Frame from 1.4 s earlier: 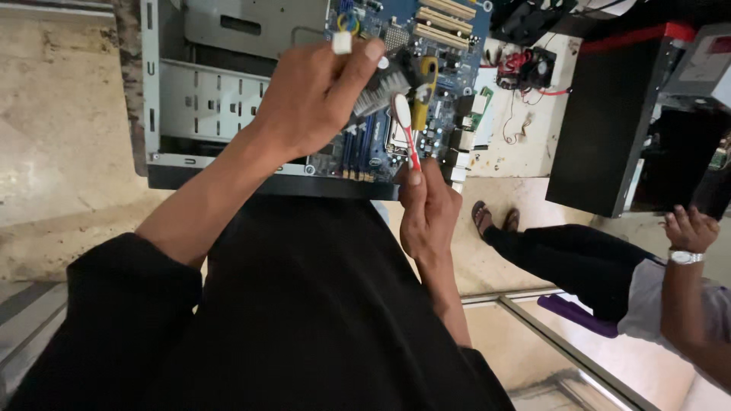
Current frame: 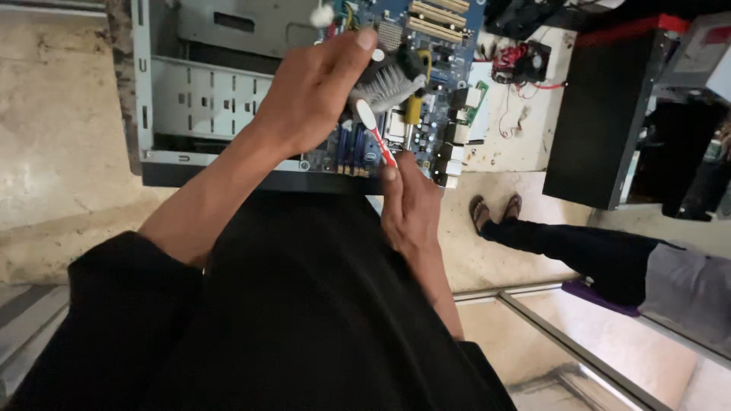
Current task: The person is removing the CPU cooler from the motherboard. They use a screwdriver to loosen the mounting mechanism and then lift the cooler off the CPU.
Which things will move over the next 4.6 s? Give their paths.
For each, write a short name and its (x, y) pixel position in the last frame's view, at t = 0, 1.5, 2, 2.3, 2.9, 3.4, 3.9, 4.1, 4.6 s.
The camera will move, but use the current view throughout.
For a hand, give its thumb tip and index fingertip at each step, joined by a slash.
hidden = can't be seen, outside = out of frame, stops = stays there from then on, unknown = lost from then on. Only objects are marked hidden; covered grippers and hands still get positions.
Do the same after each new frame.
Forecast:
black CPU cooler with fan and finned heatsink: (383, 78) (370, 62) (380, 60) (376, 60) (369, 49) (372, 47) (386, 45) (382, 54) (376, 39)
red and white toothbrush: (378, 137) (415, 114) (400, 123) (412, 114) (393, 127) (398, 105) (390, 121) (402, 103) (385, 120)
left hand: (364, 66)/(363, 95) (370, 92)/(364, 20) (385, 93)/(385, 31) (397, 82)/(390, 26) (388, 71)/(375, 12) (389, 75)/(361, 11) (387, 60)/(380, 24) (392, 61)/(387, 36) (372, 41)/(374, 26)
right hand: (393, 172)/(387, 183) (395, 152)/(383, 156) (385, 158)/(375, 161) (387, 154)/(377, 173) (382, 162)/(374, 171) (384, 144)/(375, 153) (378, 155)/(371, 165) (386, 143)/(376, 152) (374, 152)/(364, 140)

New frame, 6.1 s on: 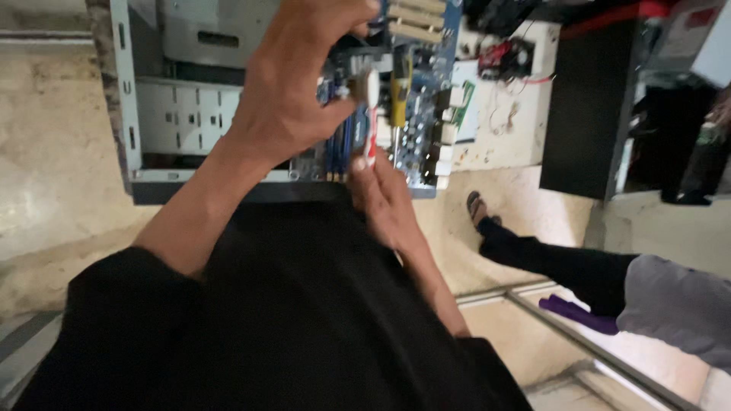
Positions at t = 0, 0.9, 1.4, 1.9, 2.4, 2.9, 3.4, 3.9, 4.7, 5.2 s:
black CPU cooler with fan and finned heatsink: (356, 51) (356, 73) (380, 119) (352, 77) (356, 58) (340, 46) (367, 53) (378, 65) (393, 39) (353, 22)
red and white toothbrush: (371, 121) (436, 116) (446, 102) (471, 129) (379, 107) (366, 123) (381, 131) (399, 114) (400, 100) (382, 112)
left hand: (359, 81)/(367, 18) (367, 83)/(377, 26) (378, 137)/(415, 48) (375, 111)/(366, 17) (383, 84)/(371, 20) (349, 68)/(342, 15) (364, 71)/(380, 13) (384, 73)/(405, 33) (389, 39)/outside (334, 20)/outside
right hand: (358, 164)/(355, 179) (390, 147)/(395, 134) (399, 141)/(409, 108) (418, 154)/(407, 140) (357, 153)/(350, 162) (352, 165)/(348, 173) (365, 170)/(360, 182) (378, 159)/(369, 173) (383, 143)/(375, 152) (367, 156)/(358, 166)

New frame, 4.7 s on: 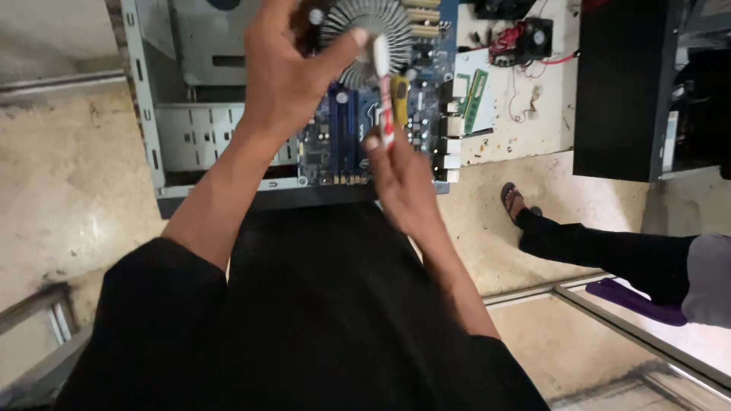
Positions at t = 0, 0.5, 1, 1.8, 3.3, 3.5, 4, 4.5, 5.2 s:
black CPU cooler with fan and finned heatsink: (363, 37) (323, 26) (327, 33) (383, 108) (326, 52) (341, 44) (364, 51) (361, 52) (376, 49)
red and white toothbrush: (385, 96) (368, 110) (336, 106) (494, 78) (389, 118) (375, 127) (388, 131) (386, 141) (396, 134)
left hand: (359, 37)/outside (305, 27)/outside (297, 23)/(324, 17) (369, 79)/(398, 99) (322, 78)/(338, 53) (333, 70)/(340, 33) (355, 74)/(349, 14) (351, 71)/(353, 33) (353, 75)/(344, 11)
right hand: (372, 140)/(368, 150) (357, 155)/(352, 166) (339, 152)/(347, 161) (421, 114)/(425, 114) (387, 160)/(370, 174) (376, 171)/(366, 192) (388, 172)/(369, 195) (387, 184)/(371, 204) (390, 176)/(374, 196)

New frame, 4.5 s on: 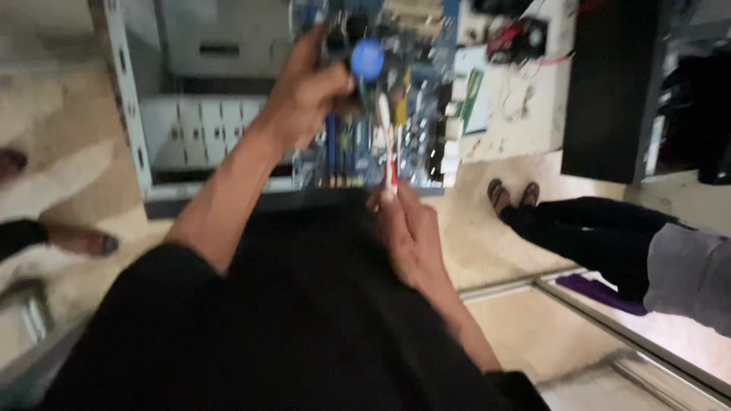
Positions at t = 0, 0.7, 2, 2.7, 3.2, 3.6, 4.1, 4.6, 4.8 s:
black CPU cooler with fan and finned heatsink: (364, 54) (382, 54) (383, 59) (385, 64) (388, 64) (382, 55) (381, 58) stops
red and white toothbrush: (388, 148) (399, 142) (413, 131) (411, 142) (415, 131) (395, 141) (412, 131) (416, 128) (401, 138)
left hand: (354, 74)/(356, 33) (357, 80)/(350, 12) (364, 80)/(367, 18) (365, 84)/(372, 30) (364, 82)/(366, 22) (360, 68)/(369, 20) (359, 69)/(369, 17) (366, 68)/(373, 18) (372, 77)/(382, 36)
right hand: (389, 193)/(370, 211) (392, 185)/(374, 203) (406, 173)/(386, 197) (411, 187)/(389, 205) (409, 176)/(392, 196) (391, 189)/(375, 206) (409, 173)/(391, 199) (414, 170)/(392, 189) (402, 182)/(384, 199)

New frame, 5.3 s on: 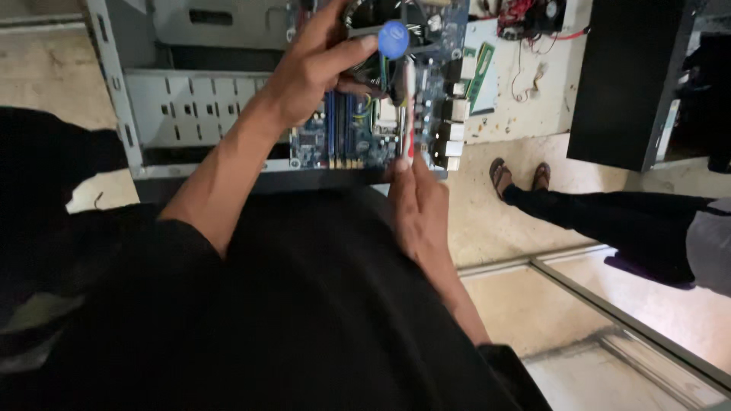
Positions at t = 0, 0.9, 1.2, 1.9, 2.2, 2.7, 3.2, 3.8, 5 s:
black CPU cooler with fan and finned heatsink: (389, 38) (383, 31) (384, 27) (382, 37) (376, 27) (391, 31) (380, 29) (372, 29) (384, 39)
red and white toothbrush: (409, 116) (429, 118) (405, 121) (402, 110) (426, 116) (410, 117) (392, 117) (399, 108) (404, 112)
left hand: (364, 53)/outside (362, 39)/outside (366, 44)/outside (362, 55)/(375, 13) (354, 40)/outside (369, 48)/outside (350, 44)/outside (347, 31)/outside (356, 47)/outside
right hand: (405, 160)/(387, 182) (422, 160)/(407, 186) (405, 161)/(391, 186) (398, 162)/(378, 177) (422, 160)/(404, 185) (406, 162)/(392, 186) (386, 163)/(376, 190) (395, 155)/(379, 177) (403, 154)/(386, 177)

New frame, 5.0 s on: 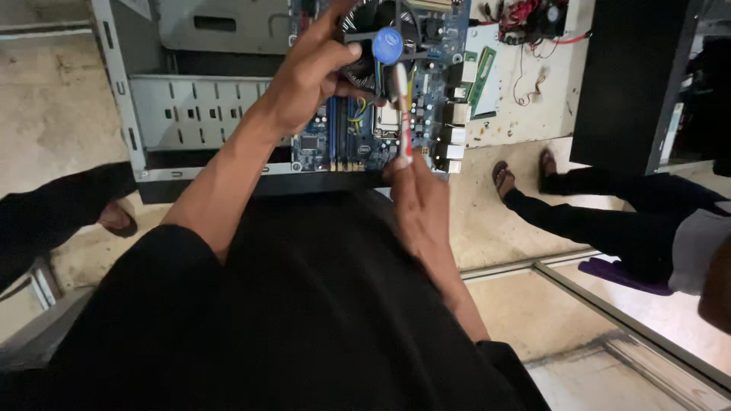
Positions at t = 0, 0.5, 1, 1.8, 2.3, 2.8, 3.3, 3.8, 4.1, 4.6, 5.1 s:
black CPU cooler with fan and finned heatsink: (384, 45) (377, 31) (381, 36) (374, 35) (384, 41) (375, 32) (374, 20) (372, 41) (409, 90) (401, 71) (478, 63)
red and white toothbrush: (404, 116) (410, 123) (397, 116) (405, 118) (398, 119) (435, 98) (412, 130) (537, 145) (529, 78) (465, 97) (558, 47)
left hand: (356, 52)/outside (363, 47)/outside (360, 54)/outside (352, 42)/(365, 0) (360, 48)/(378, 8) (346, 39)/(363, 4) (335, 27)/outside (339, 45)/(359, 3) (398, 119)/(401, 66) (391, 102)/(395, 34) (475, 83)/(518, 75)
right hand: (403, 158)/(387, 181) (408, 166)/(390, 188) (393, 159)/(377, 184) (402, 159)/(384, 182) (394, 161)/(380, 187) (428, 144)/(403, 163) (412, 172)/(394, 195) (478, 160)/(473, 150) (495, 118)/(484, 88) (469, 137)/(461, 103) (544, 89)/(499, 67)

